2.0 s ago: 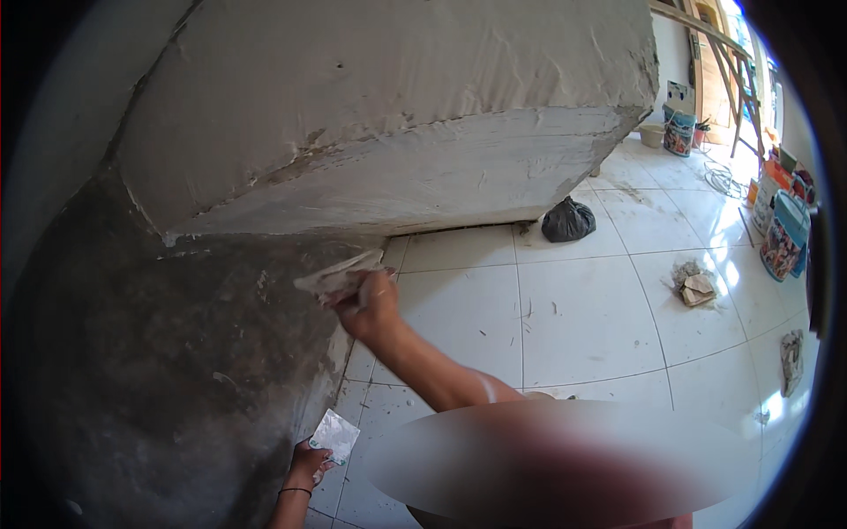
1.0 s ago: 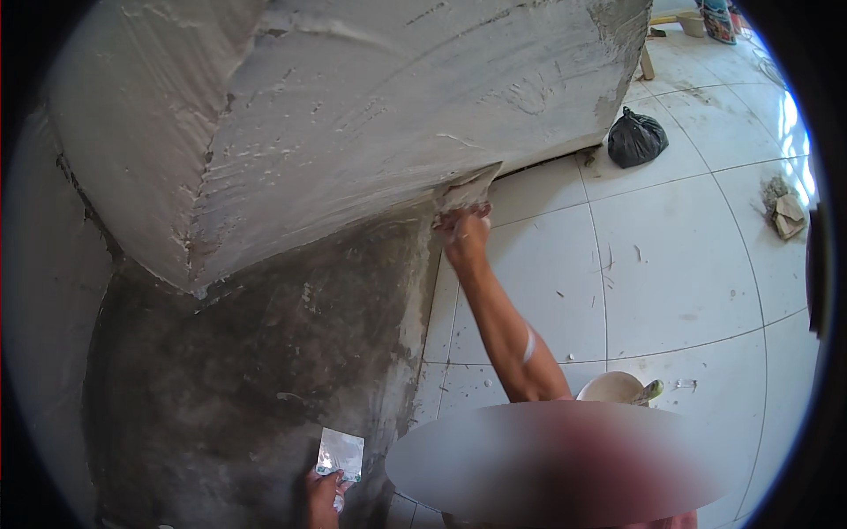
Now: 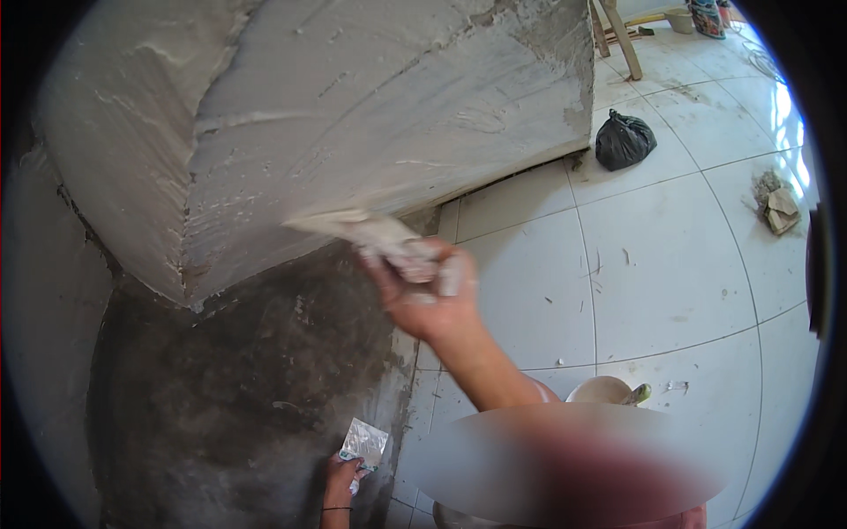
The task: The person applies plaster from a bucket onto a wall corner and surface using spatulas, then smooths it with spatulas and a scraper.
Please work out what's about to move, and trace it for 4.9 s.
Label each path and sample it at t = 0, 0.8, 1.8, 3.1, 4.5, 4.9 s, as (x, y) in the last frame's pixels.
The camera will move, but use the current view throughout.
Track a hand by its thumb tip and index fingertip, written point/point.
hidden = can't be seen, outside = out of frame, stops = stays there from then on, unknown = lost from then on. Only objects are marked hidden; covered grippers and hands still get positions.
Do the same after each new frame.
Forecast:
wide red plastering spatula: (364, 234) (439, 229) (437, 213) (400, 220) (245, 285) (554, 202)
small metal scraper with green grip: (364, 444) (361, 455) (360, 455) (356, 459) (385, 459) (386, 443)
left hand: (362, 459)/(358, 445) (358, 469)/(356, 456) (356, 470)/(354, 457) (356, 473)/(353, 460) (381, 452)/(377, 440) (380, 458)/(380, 446)
right hand: (422, 243)/(378, 220) (431, 256)/(438, 229) (422, 232)/(433, 215) (379, 240)/(409, 218) (248, 399)/(263, 258) (513, 229)/(568, 190)

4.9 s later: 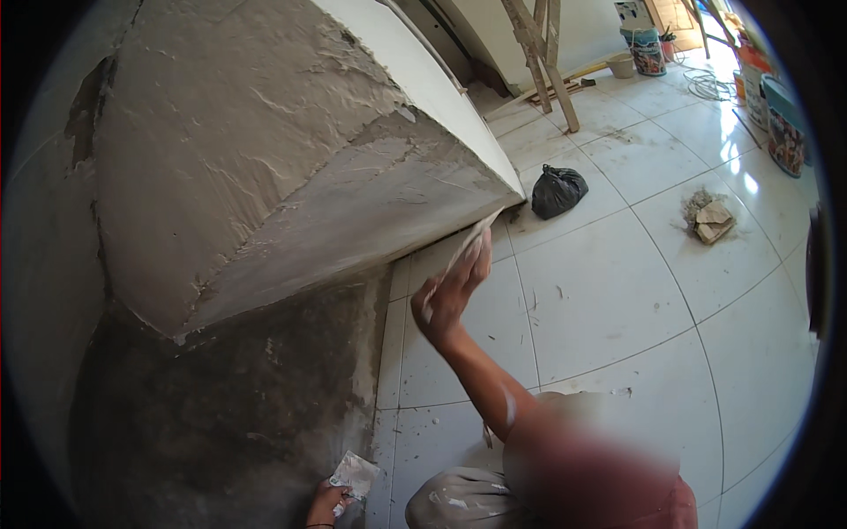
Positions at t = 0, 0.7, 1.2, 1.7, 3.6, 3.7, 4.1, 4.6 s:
wide red plastering spatula: (466, 249) (454, 221) (473, 225) (406, 227) (395, 222) (365, 232) (217, 326) (372, 409)
small metal scraper with green grip: (353, 475) (352, 480) (349, 483) (348, 476) (376, 463) (375, 460) (379, 459) (337, 426)
left hand: (349, 489)/(348, 479) (346, 492)/(345, 483) (343, 490)/(344, 481) (341, 488)/(341, 481) (369, 476)/(366, 458) (370, 475)/(367, 457) (375, 473)/(374, 460) (334, 439)/(339, 427)
right hand: (439, 271)/(474, 239) (434, 233)/(462, 201) (465, 240)/(481, 214) (381, 268)/(425, 196) (357, 252)/(386, 205) (322, 268)/(352, 214) (228, 359)/(211, 322) (377, 388)/(374, 390)

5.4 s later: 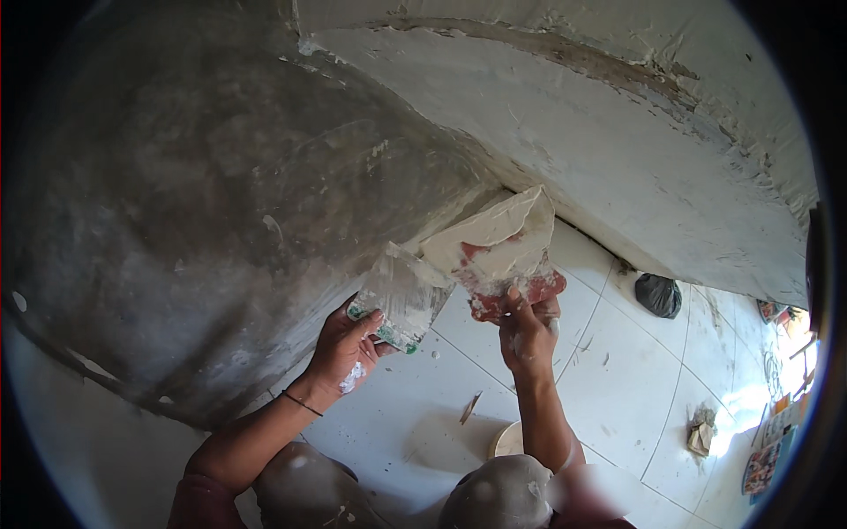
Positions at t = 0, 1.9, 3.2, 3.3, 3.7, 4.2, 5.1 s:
wide red plastering spatula: (500, 251) (490, 278) (514, 388) (505, 387) (513, 390) (511, 390) (515, 398)
small metal scraper with green grip: (400, 300) (432, 296) (474, 406) stops
narrow putty knife with green handle: hidden hidden (548, 442) (543, 448) (524, 470) (520, 465) (531, 469)
left hand: (378, 315)/(385, 297) (421, 297)/(426, 291) (499, 395)/(505, 391) (495, 395)/(499, 391) (501, 395)/(505, 390) (500, 397)/(502, 395) (503, 404)/(513, 400)
right hand: (515, 289)/(517, 269) (512, 301)/(508, 285) (549, 442)/(553, 438) (527, 443)/(529, 440) (529, 483)/(526, 477) (523, 480)/(520, 474) (537, 466)/(544, 466)

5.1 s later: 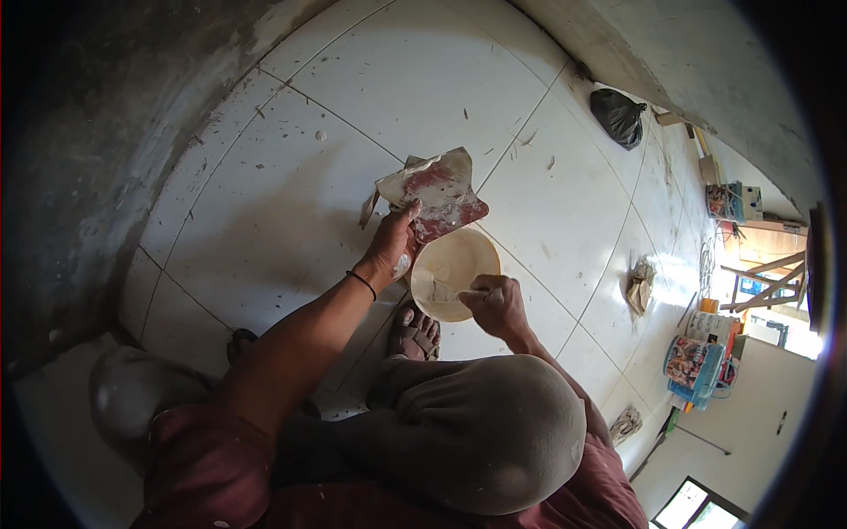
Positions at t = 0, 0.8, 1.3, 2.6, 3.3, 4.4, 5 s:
wide red plastering spatula: (437, 193) (445, 183) (463, 194) (459, 158) (454, 128) (441, 94) (453, 35)
small metal scraper with green grip: (371, 205) (382, 199) (439, 145) (424, 103) (394, 99) (366, 105) (369, 84)
narrow putty knife with green handle: (461, 294) (470, 283) (557, 275) (496, 299) (480, 289) (558, 287) (558, 287)
left hand: (420, 201)/(434, 195) (426, 188)/(436, 180) (446, 157)/(431, 173) (427, 107)/(442, 122) (411, 100)/(426, 106) (357, 81)/(369, 85) (338, 85)/(361, 72)
right hand: (468, 294)/(477, 293) (502, 283)/(501, 274) (593, 284)/(576, 279) (508, 292)/(505, 298) (505, 276)/(500, 274) (508, 118)/(480, 100) (512, 71)/(478, 51)

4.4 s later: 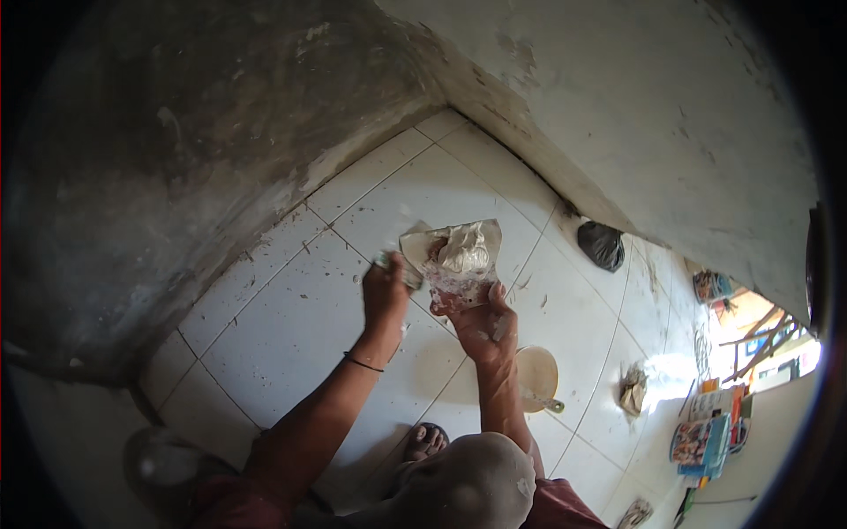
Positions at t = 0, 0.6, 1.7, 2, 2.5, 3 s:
wide red plastering spatula: (457, 264) (470, 230) (437, 266) (431, 257) (418, 228) (408, 163)
small metal scraper with green grip: (401, 268) (410, 259) (384, 204) (396, 220) (333, 205) (375, 174)
left hand: (397, 250)/(403, 251) (391, 259)/(403, 247) (389, 241)/(382, 204) (367, 241)/(382, 209) (331, 225)/(339, 205) (363, 203)/(372, 173)
right hand: (503, 282)/(483, 269) (507, 256)/(485, 240) (487, 271)/(472, 258) (465, 242)/(450, 227) (453, 226)/(437, 205) (425, 165)/(411, 156)

